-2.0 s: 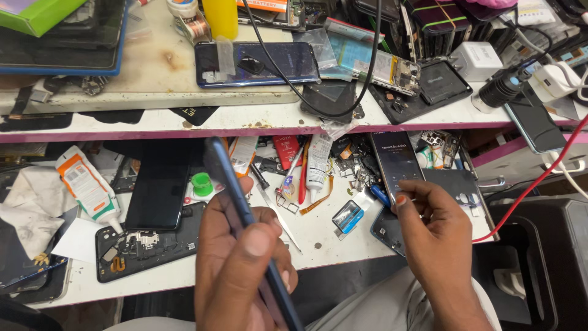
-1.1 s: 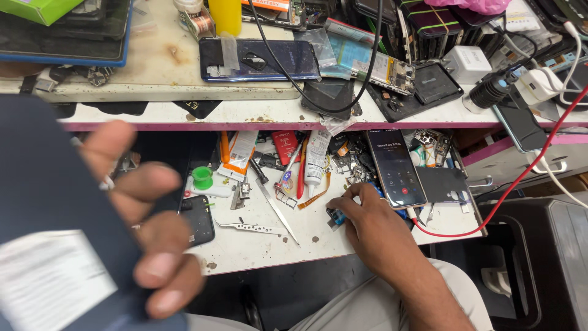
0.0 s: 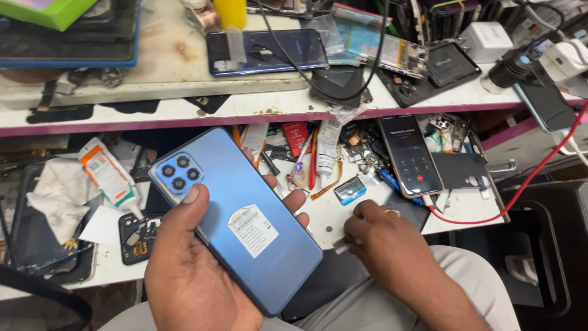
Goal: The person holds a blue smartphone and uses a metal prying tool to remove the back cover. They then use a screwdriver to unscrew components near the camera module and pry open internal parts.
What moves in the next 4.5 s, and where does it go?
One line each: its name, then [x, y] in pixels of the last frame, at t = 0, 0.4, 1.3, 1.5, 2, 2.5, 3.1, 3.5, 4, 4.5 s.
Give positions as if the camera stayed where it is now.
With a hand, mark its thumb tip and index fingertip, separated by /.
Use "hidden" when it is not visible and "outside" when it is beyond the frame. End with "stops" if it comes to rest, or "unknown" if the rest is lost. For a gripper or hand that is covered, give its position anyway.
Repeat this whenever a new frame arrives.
blue Samsung smartphone: [236, 221] [227, 215] [222, 226] [221, 226] [231, 224] [250, 220] [271, 209] [278, 211] [276, 221] [291, 220]
blue phone back cover with grey inside: [236, 221] [227, 215] [222, 226] [221, 226] [231, 224] [250, 220] [271, 209] [278, 211] [276, 221] [291, 220]
small flat metal prying blade: [342, 246] [339, 239] hidden hidden hidden [358, 236] [360, 244] [362, 244] [362, 255] [369, 260]
square four-lens camera cover: [180, 173] [169, 178] [151, 199] [150, 200] [168, 192] [188, 193] [215, 191] [225, 199] [220, 195] [239, 182]
left hand: [191, 196]/[236, 163] [193, 193]/[227, 160] [193, 210]/[217, 184] [191, 212]/[218, 185] [204, 206]/[228, 179] [220, 194]/[250, 169] [239, 195]/[274, 161] [254, 207]/[292, 173] [288, 208]/[304, 187] [322, 226]/[322, 182]
right hand: [352, 252]/[350, 236] [346, 249]/[340, 231] [328, 272]/[326, 265] [318, 276]/[318, 269] [327, 256]/[325, 253] [365, 243]/[357, 227] [369, 252]/[367, 237] [367, 253]/[368, 239] [370, 262]/[366, 251] [376, 267]/[374, 257]

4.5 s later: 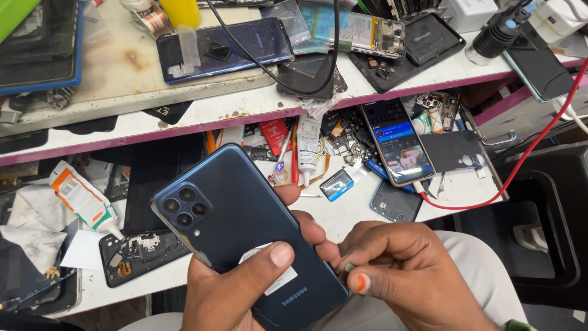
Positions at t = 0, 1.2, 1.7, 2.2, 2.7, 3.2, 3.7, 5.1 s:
blue Samsung smartphone: [250, 241] [234, 235] [232, 238] [248, 243] [244, 243] [236, 244] [230, 243] [296, 309]
blue phone back cover with grey inside: [250, 241] [234, 235] [232, 238] [248, 243] [244, 243] [236, 244] [230, 243] [296, 309]
small flat metal prying blade: [347, 270] [338, 255] [347, 271] [343, 296] [338, 297] [339, 295] [337, 291] [321, 211]
square four-lens camera cover: [186, 207] [171, 212] [171, 207] [183, 201] [176, 205] [166, 218] [162, 220] hidden
left hand: [282, 246]/[285, 192] [275, 246]/[269, 191] [273, 251]/[262, 196] [273, 254]/[265, 197] [274, 260]/[268, 201] [279, 261]/[266, 201] [283, 259]/[270, 200] [320, 311]/[312, 265]
right hand: [355, 279]/[352, 267] [346, 269]/[352, 258] [347, 289]/[358, 275] [351, 284]/[357, 273] [351, 285]/[354, 277] [346, 276]/[353, 272] [347, 273]/[350, 270] [325, 284]/[352, 251]

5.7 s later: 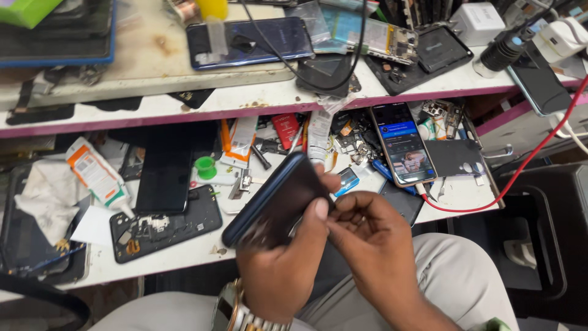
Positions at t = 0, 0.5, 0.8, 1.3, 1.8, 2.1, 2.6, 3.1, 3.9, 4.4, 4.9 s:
blue Samsung smartphone: [280, 207] [280, 189] [283, 188] [280, 190] [286, 189] [274, 183] [273, 185] [279, 189] [279, 190] [275, 188] [292, 196]
blue phone back cover with grey inside: [280, 207] [280, 189] [283, 188] [280, 190] [286, 189] [274, 183] [273, 185] [279, 189] [279, 190] [275, 188] [292, 196]
square four-lens camera cover: hidden [256, 198] [261, 198] [255, 200] [263, 199] [245, 189] [233, 164] [236, 173] [232, 172] [224, 166] [240, 165]
left hand: [318, 207]/[322, 181] [309, 201]/[317, 183] [314, 201]/[318, 183] [317, 200]/[318, 180] [318, 198]/[319, 177] [312, 190]/[314, 174] [298, 182]/[300, 160] [282, 184]/[297, 155] [263, 186]/[298, 162] [230, 186]/[284, 145] [221, 184]/[282, 149]
right hand: [329, 224]/[340, 208] [319, 230]/[335, 224] [323, 230]/[336, 225] [330, 232]/[344, 224] [337, 222]/[341, 220] [335, 219]/[335, 211] [341, 229]/[334, 212] [344, 237]/[335, 224] [340, 257]/[339, 222] [329, 265]/[343, 210] [341, 258]/[355, 226]

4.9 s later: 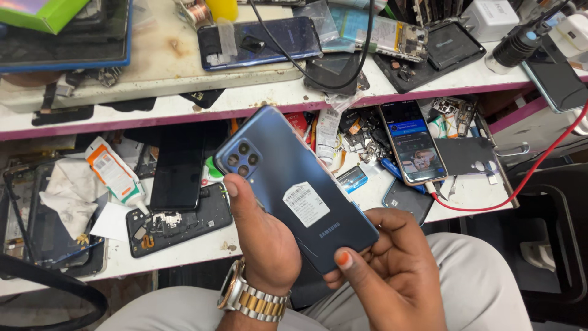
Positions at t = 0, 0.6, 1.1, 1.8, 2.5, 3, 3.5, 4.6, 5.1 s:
blue Samsung smartphone: [296, 191] [307, 202] [337, 241] [392, 281] [168, 191] [139, 202] [128, 206] [293, 231] [305, 234]
blue phone back cover with grey inside: [296, 191] [323, 196] [417, 185] [457, 177] [421, 174] [300, 237] [281, 237] [264, 236] [264, 236]
square four-lens camera cover: [243, 159] [259, 154] [339, 193] [402, 241] [95, 158] [57, 177] [42, 182] [267, 176] [282, 180]
left hand: [223, 178]/[285, 144] [234, 175]/[285, 142] [318, 180]/[360, 222] [380, 233]/[394, 243] [66, 178]/[163, 134] [35, 189]/[133, 146] [29, 190]/[124, 160] [228, 185]/[309, 180] [239, 192]/[323, 183]
right hand: [346, 255]/[361, 222] [412, 267]/[400, 184] [460, 188]/[471, 183] [505, 142]/[505, 141] [469, 158]/[487, 139] [330, 249]/[320, 230] [294, 295]/[286, 237] [350, 225]/[344, 209] [341, 222]/[343, 209]

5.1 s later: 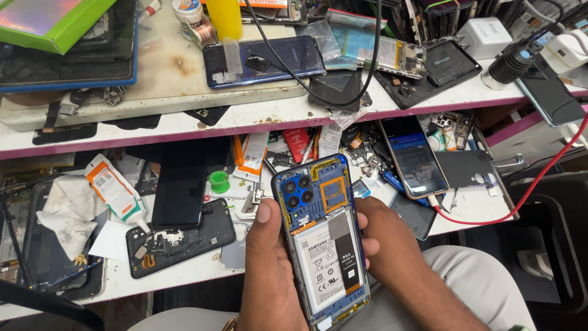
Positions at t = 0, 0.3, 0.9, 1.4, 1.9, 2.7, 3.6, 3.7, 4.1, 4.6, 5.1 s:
blue Samsung smartphone: [322, 245] [321, 244] [356, 260] [382, 278] [380, 285] [393, 295] [399, 289] [400, 287] [397, 281] [398, 277] [387, 284]
small flat metal prying blade: hidden hidden [401, 216] [415, 232] [411, 234] [419, 242] [409, 262] [410, 260] [425, 252] [429, 253] [413, 244]
square four-lens camera cover: [298, 191] [297, 190] [348, 223] [379, 246] [378, 249] [389, 262] [396, 274] [397, 272] [395, 263] [399, 265] [386, 256]
left hand: [257, 204]/[337, 194] [256, 201]/[333, 193] [322, 215]/[369, 223] [354, 228]/[380, 246] [352, 232]/[370, 257] [362, 237]/[383, 264] [419, 292]/[404, 307] [420, 290]/[401, 309] [418, 277]/[413, 293] [421, 281]/[432, 277] [411, 266]/[411, 270]
right hand: [350, 232]/[351, 219] [355, 226]/[356, 220] [420, 228]/[424, 206] [430, 234]/[436, 222] [434, 235]/[427, 220] [439, 241]/[437, 229] [430, 256]/[422, 249] [434, 255]/[425, 249] [446, 256]/[440, 242] [446, 257]/[447, 238] [420, 252]/[429, 234]

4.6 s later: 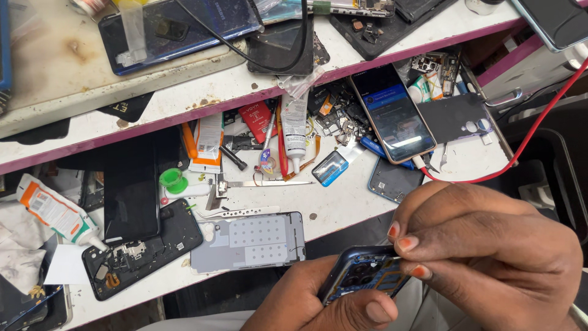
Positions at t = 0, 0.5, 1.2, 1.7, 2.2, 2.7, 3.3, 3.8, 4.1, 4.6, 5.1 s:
blue Samsung smartphone: [360, 290] [352, 293] [370, 299] [380, 306] [351, 290] [301, 246] [312, 228] [129, 256] [71, 282] [81, 286] [78, 285]
small flat metal prying blade: [395, 257] [375, 249] [388, 267] [386, 262] hidden hidden hidden hidden [321, 222] stops
square four-lens camera cover: [361, 273] [351, 259] [369, 284] [372, 278] [374, 273] hidden hidden [292, 230] [263, 248] [212, 278] [212, 278]
left hand: [379, 305]/[406, 276] [372, 278]/[385, 264] [388, 319]/[376, 311] [379, 298]/[399, 296] [355, 251]/[373, 234] [324, 267]/[269, 190] [340, 254]/[282, 188] [140, 249]/[134, 202] [26, 275]/[59, 225] [50, 273]/[66, 237] [40, 277]/[64, 230]
right hand: [413, 265]/[412, 243] [382, 260]/[387, 241] [406, 266]/[394, 259] [403, 260]/[395, 253] [363, 214]/[354, 203] [367, 178]/[310, 199] [329, 231]/[298, 212] [316, 253]/[297, 196] [275, 289]/[245, 224] [267, 285]/[248, 262] [352, 173]/[348, 164]

